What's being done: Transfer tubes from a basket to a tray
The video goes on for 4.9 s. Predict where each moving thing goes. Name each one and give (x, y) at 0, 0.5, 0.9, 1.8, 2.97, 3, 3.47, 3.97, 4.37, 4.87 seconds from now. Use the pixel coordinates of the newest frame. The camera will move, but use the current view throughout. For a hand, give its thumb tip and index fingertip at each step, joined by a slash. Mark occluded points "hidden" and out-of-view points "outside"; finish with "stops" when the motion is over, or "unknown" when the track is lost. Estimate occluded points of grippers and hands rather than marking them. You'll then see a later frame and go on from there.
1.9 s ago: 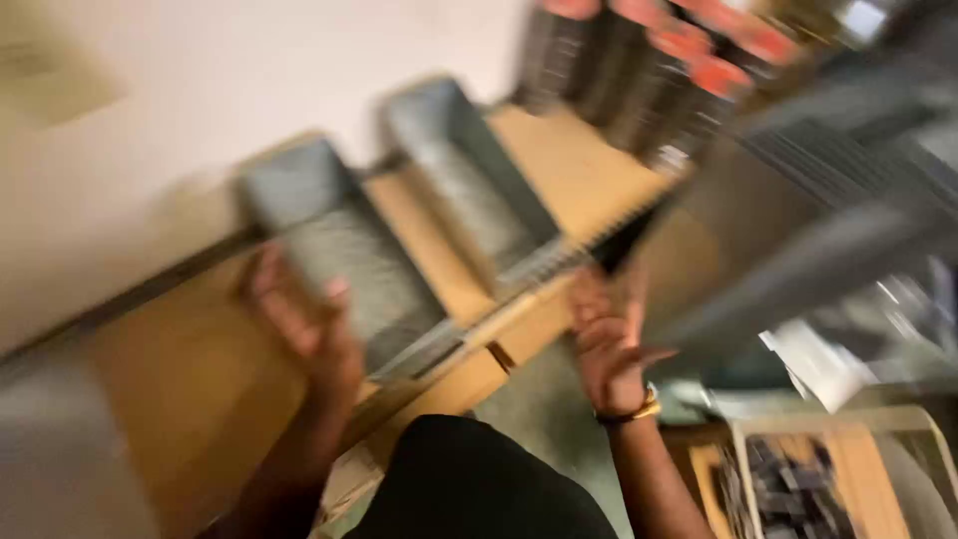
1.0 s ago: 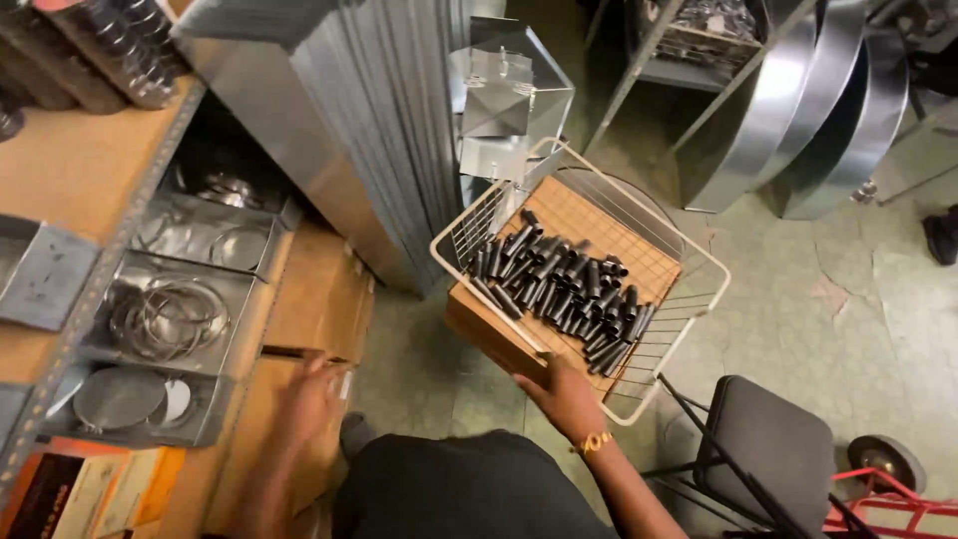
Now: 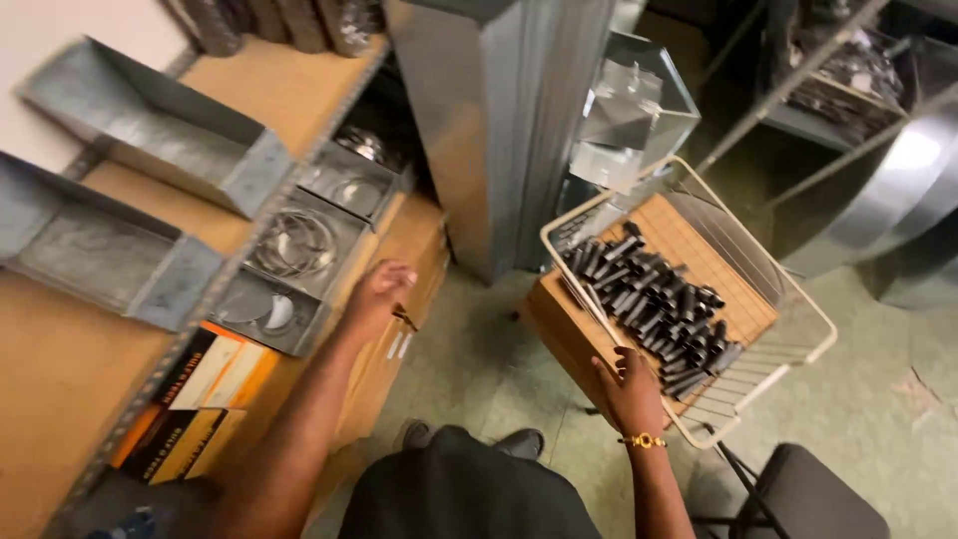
dark metal tube: hidden hidden hidden (711, 335) (606, 258) (595, 257) (367, 230) (154, 102) hidden hidden
left hand: (421, 282)/(412, 265) (421, 316)/(423, 291) (507, 317)/(514, 307) (636, 288)/(643, 281) (621, 252)/(611, 247) (609, 251)/(600, 245) (365, 227)/(356, 208) (182, 127)/(140, 97) (144, 97)/(137, 96) (132, 172)/(144, 169)
right hand: (591, 360)/(615, 357) (601, 373)/(621, 374) (648, 373)/(651, 390) (690, 358)/(715, 334) (609, 296)/(618, 219) (599, 296)/(610, 215) (519, 266)/(524, 168) (457, 226)/(464, 139) (439, 213)/(452, 141) (500, 257)/(525, 261)

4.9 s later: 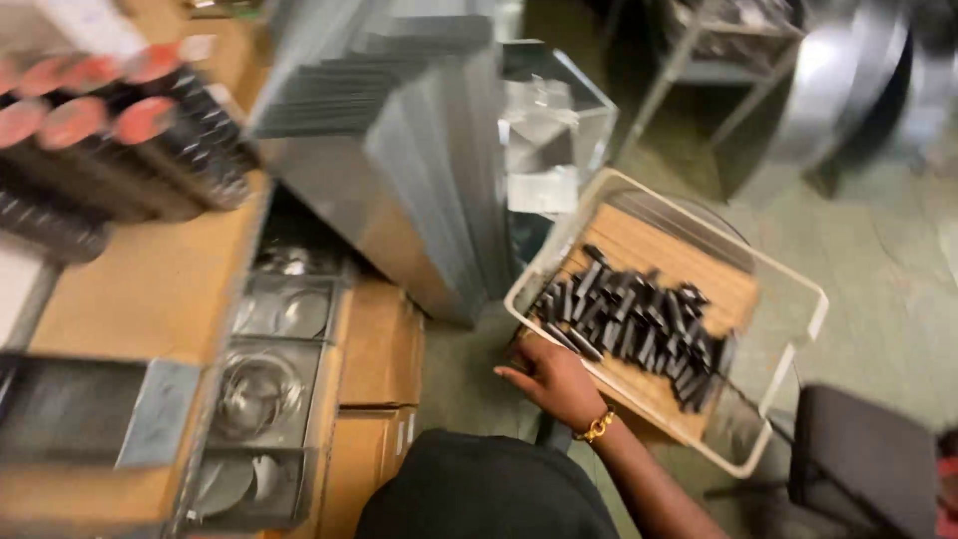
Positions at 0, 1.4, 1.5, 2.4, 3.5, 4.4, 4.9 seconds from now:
dark metal tube: hidden hidden hidden hidden (693, 381) (430, 421) outside
left hand: (45, 433)/(58, 420) (604, 357)/(589, 347) (604, 350)/(586, 344) (612, 345)/(596, 345) (652, 394)/(665, 353) (448, 405)/(432, 383) outside
right hand: (494, 374)/(520, 364) (686, 388)/(710, 369) (693, 386)/(706, 369) (660, 403)/(663, 401) (676, 389)/(690, 391) (522, 421)/(498, 369) (389, 523)/(362, 464)

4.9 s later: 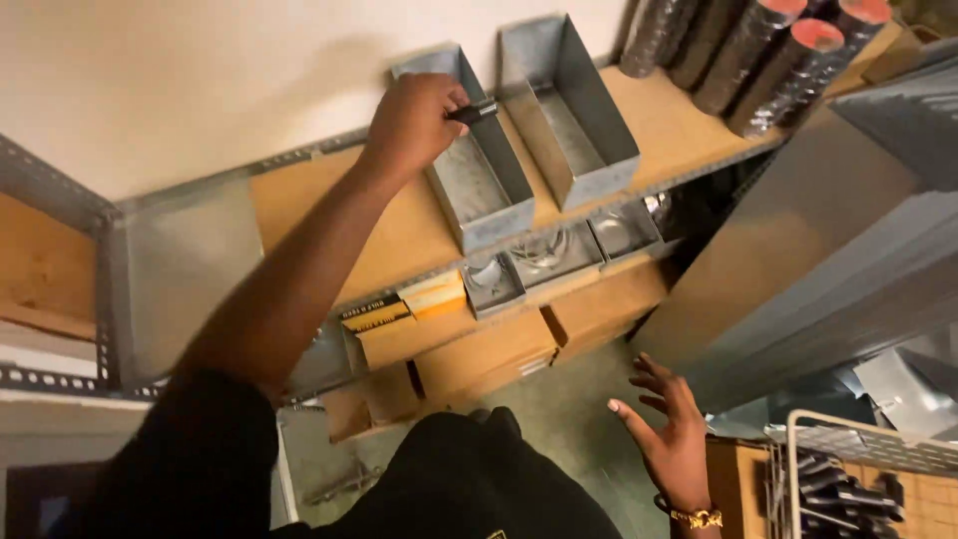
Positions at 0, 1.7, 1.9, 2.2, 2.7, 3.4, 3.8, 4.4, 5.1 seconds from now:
dark metal tube: (469, 112) hidden hidden hidden hidden hidden (424, 109) stops
dark metal tube: hidden hidden hidden hidden (806, 534) (881, 393) (729, 254) (580, 42) hidden
right hand: (613, 400)/(640, 352) (737, 506)/(759, 505) outside outside (822, 533)/(797, 533) (849, 416)/(823, 422) (717, 305)/(694, 303) (703, 260)/(697, 233) (740, 261)/(718, 249)

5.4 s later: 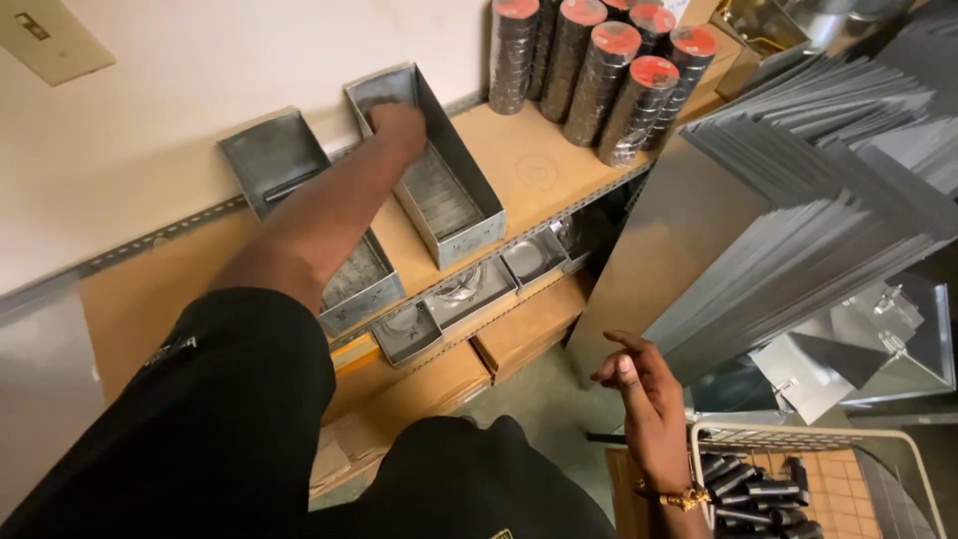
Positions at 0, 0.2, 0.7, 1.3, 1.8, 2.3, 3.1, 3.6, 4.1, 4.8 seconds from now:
dark metal tube: hidden hidden hidden outside (684, 532) (684, 536) outside (740, 501) (423, 165) (418, 161)
left hand: (416, 140)/(409, 136) (414, 140)/(409, 136) (616, 246)/(602, 208) outside/(721, 538) (688, 535)/(696, 504) (692, 530)/(680, 530) outside (730, 530)/(742, 498) (424, 187)/(411, 167) (405, 159)/(408, 164)
right hand: (623, 357)/(605, 336) (627, 367)/(606, 348) (700, 451)/(685, 424) outside outside outside outside outside/(777, 496) (658, 442)/(682, 390) (620, 373)/(647, 342)

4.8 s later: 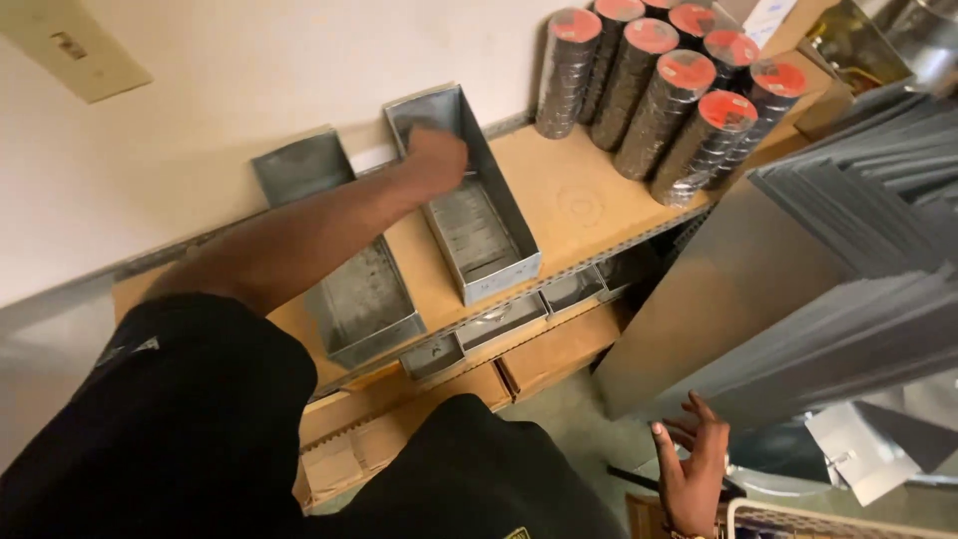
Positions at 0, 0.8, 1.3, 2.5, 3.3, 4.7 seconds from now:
dark metal tube: (463, 174) (438, 188) (438, 188) (438, 188) (438, 188) hidden
dark metal tube: hidden hidden hidden outside (549, 359) (456, 151)
left hand: (449, 171)/(451, 176) (654, 450)/(645, 414) outside outside (562, 360)/(568, 327) (450, 139)/(454, 145)
right hand: (660, 428)/(694, 396) outside outside outside (657, 501)/(671, 446) (590, 410)/(604, 347)

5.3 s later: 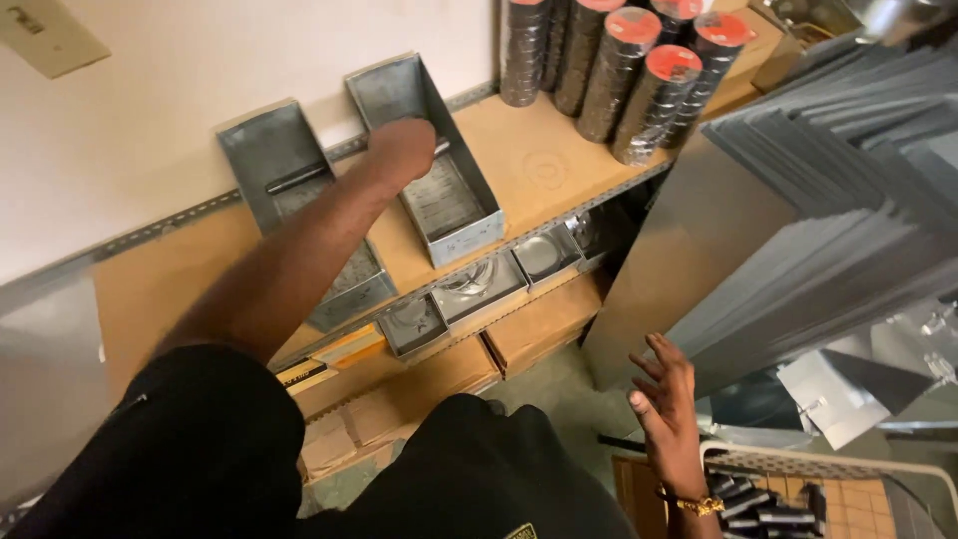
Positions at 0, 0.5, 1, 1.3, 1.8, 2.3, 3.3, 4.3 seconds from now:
dark metal tube: hidden hidden hidden hidden hidden hidden outside (525, 310)
dark metal tube: hidden hidden hidden hidden hidden hidden outside (630, 330)
left hand: (415, 154)/(420, 156) (424, 146)/(423, 148) (551, 264)/(529, 256) (714, 502)/(711, 475) outside outside outside (533, 324)/(547, 290)
right hand: (637, 388)/(649, 337) (657, 429)/(678, 385) (715, 535)/outside outside outside outside outside (601, 333)/(611, 306)

